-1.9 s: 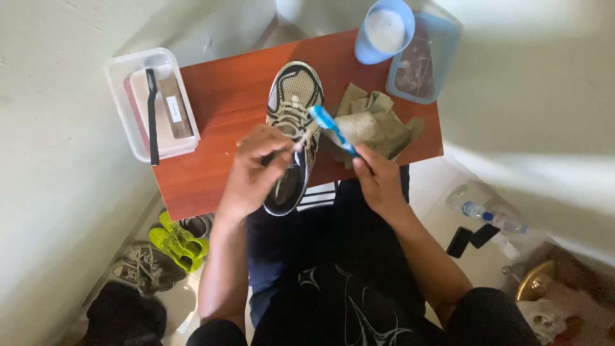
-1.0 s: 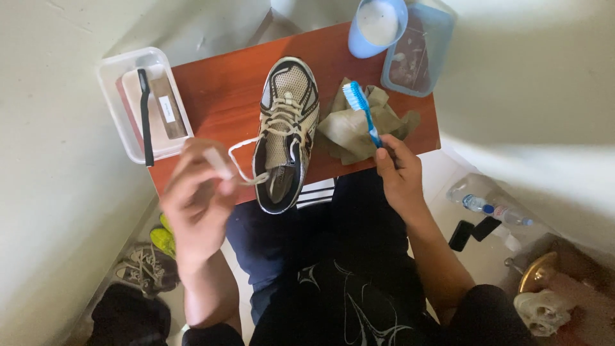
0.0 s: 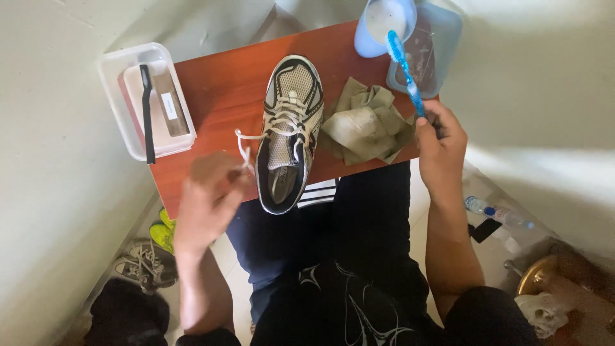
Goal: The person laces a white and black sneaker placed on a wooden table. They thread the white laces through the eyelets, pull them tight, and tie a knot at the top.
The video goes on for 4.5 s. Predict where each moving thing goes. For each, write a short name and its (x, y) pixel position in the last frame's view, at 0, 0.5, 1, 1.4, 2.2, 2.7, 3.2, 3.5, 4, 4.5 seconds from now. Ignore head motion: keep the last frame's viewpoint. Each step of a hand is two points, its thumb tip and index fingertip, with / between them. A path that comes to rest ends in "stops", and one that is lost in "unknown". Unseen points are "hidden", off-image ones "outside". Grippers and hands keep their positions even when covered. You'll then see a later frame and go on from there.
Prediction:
blue toothbrush: (408, 77) (434, 49) (418, 41) (421, 37) (412, 35) stops
white shoelace: (275, 126) (282, 125) (285, 123) (285, 123) (286, 121) (289, 130) (304, 136) (296, 141) (295, 139) (289, 126)
left hand: (245, 181)/(247, 171) (277, 173)/(271, 161) (266, 160)/(257, 148) (288, 170)/(274, 145) (276, 160)/(273, 159) (281, 166)/(277, 158) (248, 166)/(237, 156) (164, 189)/(154, 179) (185, 160)/(181, 149) (283, 160)/(284, 147)
right hand: (421, 125)/(415, 106) (455, 97)/(455, 73) (443, 62)/(443, 45) (418, 38)/(431, 19) (309, 162)/(299, 143) (313, 152)/(325, 154) (421, 105)/(414, 115) (493, 93)/(491, 105) outside (327, 131)/(322, 131)

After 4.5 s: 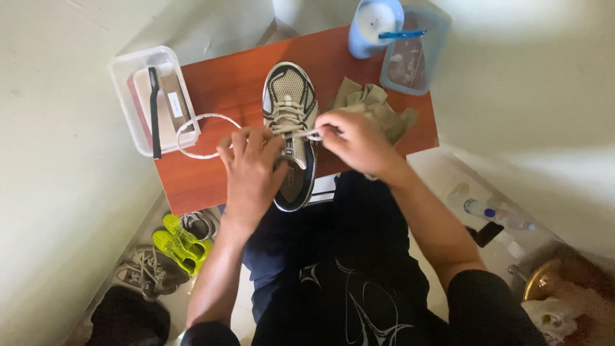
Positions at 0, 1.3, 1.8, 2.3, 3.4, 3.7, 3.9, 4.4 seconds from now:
left hand: (282, 160)/(282, 147) (282, 158)/(282, 159) (291, 174)/(264, 150) (159, 203)/(141, 193) (294, 176)/(282, 153) (290, 177)/(278, 166) (255, 193)/(248, 189) (220, 193)/(206, 192)
right hand: (323, 131)/(318, 131) (315, 141)/(310, 145) (318, 133)/(309, 130) (349, 118)/(348, 110) (300, 146)/(303, 153) (308, 146)/(296, 154) (303, 144)/(294, 144) (313, 132)/(312, 129)

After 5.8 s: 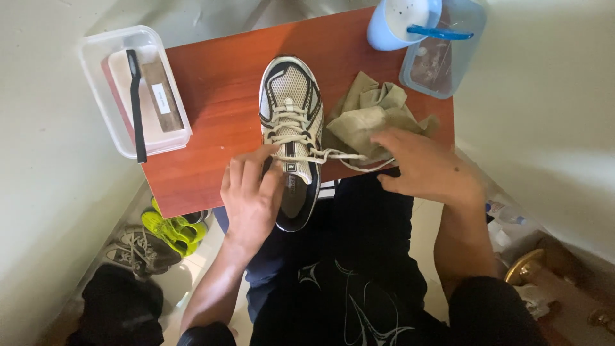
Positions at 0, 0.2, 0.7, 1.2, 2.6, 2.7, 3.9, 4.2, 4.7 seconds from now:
white and black sneaker: (291, 142) (295, 145) (292, 149) (292, 150) (291, 150) (293, 151) (296, 155) stops
white shoelace: (306, 152) (299, 151) (292, 146) (292, 148) (309, 154) (310, 154) (298, 123) (304, 109) (327, 140)
left hand: (280, 159)/(281, 163) (281, 166)/(284, 174) (280, 169)/(279, 181) (279, 171)/(277, 184) (279, 163)/(280, 161) (278, 160)/(280, 159) (274, 131)/(276, 130) (256, 136)/(265, 131) (279, 178)/(288, 171)
right hand: (382, 175)/(375, 143) (339, 157)/(330, 143) (312, 162)/(322, 165) (317, 167)/(324, 172) (370, 119)/(346, 105) (351, 130)/(335, 120) (350, 133)/(324, 140) (347, 139)/(358, 143) (446, 131)/(416, 94)

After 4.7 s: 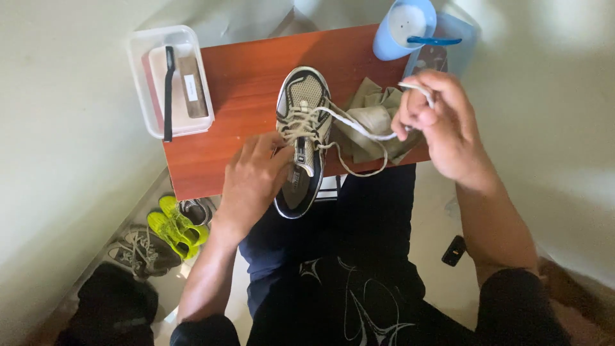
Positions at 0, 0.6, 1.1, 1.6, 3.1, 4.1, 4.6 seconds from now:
white and black sneaker: (302, 141) (289, 130) (285, 134) (284, 133) (282, 125) stops
white shoelace: (329, 117) (313, 141) (305, 153) (308, 153) (308, 113) (309, 157) (298, 128)
left hand: (285, 162)/(293, 154) (272, 159)/(264, 133) (277, 152)/(266, 152) (285, 155)/(269, 157) (279, 147)/(268, 159) stops
right hand: (427, 105)/(402, 78) (314, 125)/(301, 126) (285, 116)/(286, 123) (295, 119)/(278, 130) (286, 142)/(290, 148) (398, 245)/(405, 247) (289, 154)/(300, 141)

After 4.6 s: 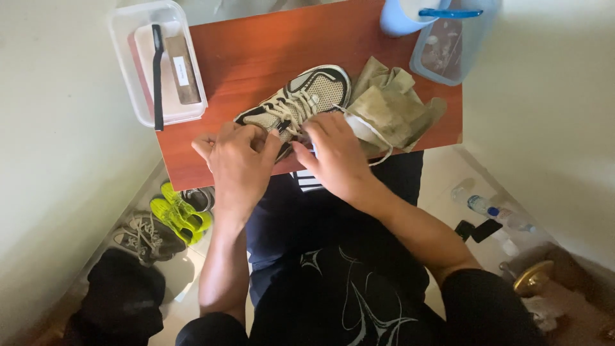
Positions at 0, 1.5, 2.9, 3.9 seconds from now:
white and black sneaker: (285, 112) (276, 114) (274, 115) (279, 92)
white shoelace: (299, 114) (313, 138) (294, 132) (295, 102)
left hand: (273, 133)/(267, 147) (295, 153)/(286, 146) (272, 152)/(268, 149) (276, 131)/(275, 124)
right hand: (289, 143)/(301, 128) (367, 192)/(381, 194) (304, 165)/(301, 163) (286, 127)/(286, 127)

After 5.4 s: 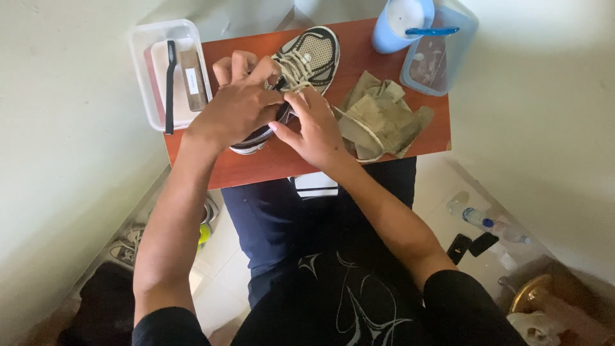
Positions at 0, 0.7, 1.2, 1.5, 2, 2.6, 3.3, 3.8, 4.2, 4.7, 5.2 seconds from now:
white and black sneaker: (286, 85) (284, 93) (280, 102) (279, 109) (282, 114) (280, 118) (280, 118) (279, 121) stops
white shoelace: (298, 77) (301, 86) (293, 88) (291, 95) (292, 98) (291, 104) (294, 110) (275, 121) (269, 114) (295, 105) (284, 111)
left hand: (274, 111)/(278, 108) (278, 114)/(278, 110) (285, 117)/(288, 108) (280, 119)/(281, 112) (287, 116)/(284, 117) (283, 135)/(283, 132) (283, 132)/(280, 128) (229, 129)/(224, 125) (166, 167)/(164, 136) (286, 121)/(284, 122) (275, 134)/(270, 136)
right hand: (274, 123)/(283, 95) (284, 124)/(286, 103) (286, 119)/(292, 104) (293, 124)/(296, 106) (301, 130)/(308, 105) (302, 132)/(307, 105) (302, 132)/(308, 121) (303, 131)/(312, 119) (305, 134)/(314, 116) (311, 130)/(309, 118) (315, 114)/(306, 110)

